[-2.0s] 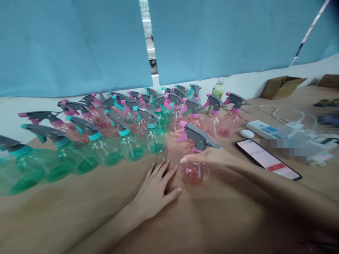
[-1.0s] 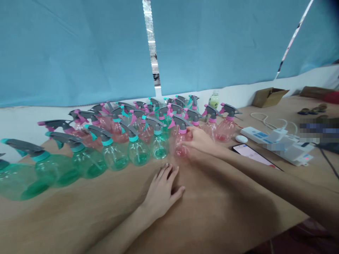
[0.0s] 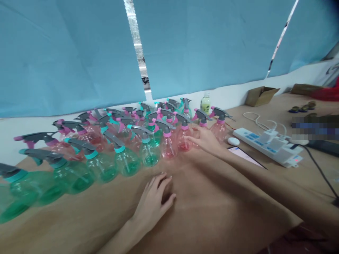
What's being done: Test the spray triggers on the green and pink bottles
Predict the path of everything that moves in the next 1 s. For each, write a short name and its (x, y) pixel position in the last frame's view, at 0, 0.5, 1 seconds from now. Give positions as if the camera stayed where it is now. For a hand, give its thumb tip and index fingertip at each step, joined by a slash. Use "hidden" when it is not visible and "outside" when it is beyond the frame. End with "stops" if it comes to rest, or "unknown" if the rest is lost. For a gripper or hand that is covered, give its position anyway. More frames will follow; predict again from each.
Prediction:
pink spray bottle with grey trigger head: (184, 135) (191, 138) (207, 171)
left hand: (171, 195)/(172, 180) (180, 182)/(183, 174) (202, 186)/(190, 162)
right hand: (188, 137)/(190, 128) (184, 140)/(189, 131) (201, 179)/(197, 159)

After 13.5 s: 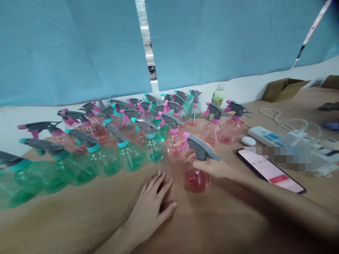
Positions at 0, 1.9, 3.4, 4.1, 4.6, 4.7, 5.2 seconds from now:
pink spray bottle with grey trigger head: hidden (198, 169) (195, 135) (194, 131) stops
pink spray bottle with grey trigger head: (213, 128) (213, 128) (213, 128) (213, 128) (214, 125) (214, 126) (223, 148)
left hand: (174, 204)/(173, 181) (174, 204)/(172, 181) (193, 184)/(193, 171) (194, 180)/(195, 169) (207, 173)/(210, 164) (206, 173)/(210, 164) (207, 174)/(203, 156)

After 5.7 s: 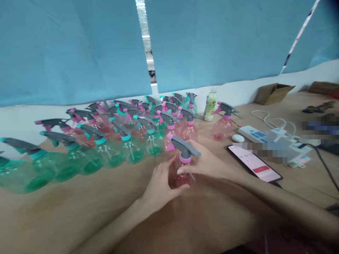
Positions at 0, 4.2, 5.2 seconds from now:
left hand: (186, 186)/(177, 158) (172, 193)/(170, 173) (173, 193)/(170, 173)

